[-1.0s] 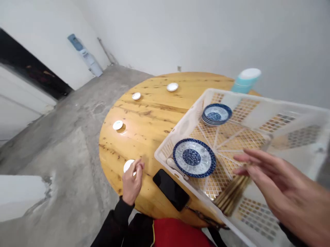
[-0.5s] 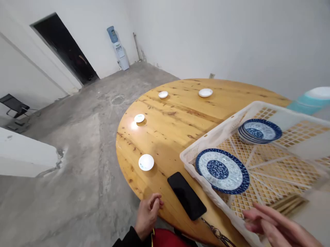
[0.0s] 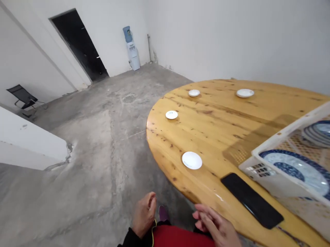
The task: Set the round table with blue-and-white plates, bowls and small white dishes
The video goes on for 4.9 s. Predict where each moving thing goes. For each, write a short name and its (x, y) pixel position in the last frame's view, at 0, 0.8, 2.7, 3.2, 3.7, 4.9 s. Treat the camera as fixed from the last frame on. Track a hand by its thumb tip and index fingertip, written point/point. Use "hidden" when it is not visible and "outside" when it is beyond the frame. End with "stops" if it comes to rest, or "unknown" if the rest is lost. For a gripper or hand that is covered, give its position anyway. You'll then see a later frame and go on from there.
left hand: (155, 199)/(158, 198) (131, 148)/(134, 148) (137, 93)/(137, 97) (151, 86)/(151, 89) (158, 76)/(159, 80) (197, 72)/(197, 75)

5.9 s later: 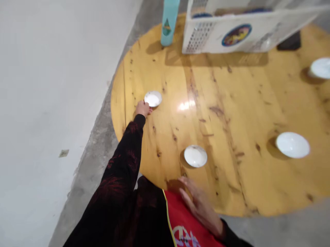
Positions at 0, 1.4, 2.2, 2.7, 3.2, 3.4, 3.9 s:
small white dish: (153, 99) (195, 151) (215, 183) outside outside outside (303, 139)
left hand: (147, 102)/(149, 104) (186, 147)/(183, 146) (206, 179)/(205, 182) (307, 245)/(302, 246) outside outside (303, 146)/(289, 140)
right hand: (181, 190)/(176, 180) (202, 156)/(201, 153) (228, 194)/(219, 183) outside outside outside (328, 144)/(306, 140)

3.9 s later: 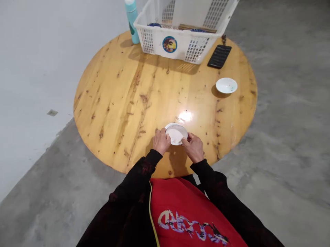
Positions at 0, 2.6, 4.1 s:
small white dish: (176, 134) (298, 152) (229, 83)
left hand: (166, 135)/(167, 132) (289, 147)/(276, 148) (225, 86)/(219, 86)

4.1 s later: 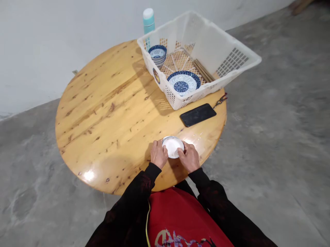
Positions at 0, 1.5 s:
small white dish: (173, 147) (176, 158)
left hand: (163, 147)/(164, 143) (170, 155)/(170, 153)
right hand: (179, 149)/(180, 143) (181, 159)/(180, 157)

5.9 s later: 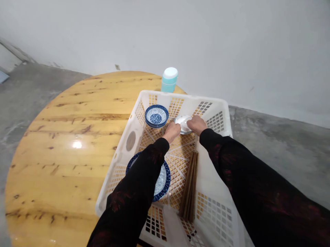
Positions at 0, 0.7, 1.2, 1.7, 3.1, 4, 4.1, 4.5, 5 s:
left hand: (181, 125)/(182, 126) (149, 133)/(151, 138) (67, 222)/(82, 204) outside outside/(95, 239) (85, 236)/(93, 232) stops
right hand: (188, 123)/(188, 123) (217, 146)/(211, 137) outside outside (197, 183)/(196, 172) (179, 131)/(182, 129) stops

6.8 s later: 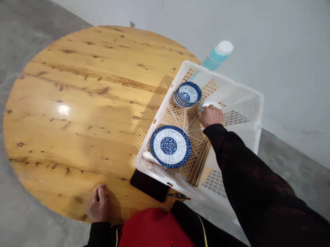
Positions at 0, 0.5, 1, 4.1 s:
right hand: (200, 111)/(203, 111) (200, 112)/(203, 112) (208, 116)/(206, 114) (198, 112)/(214, 101)

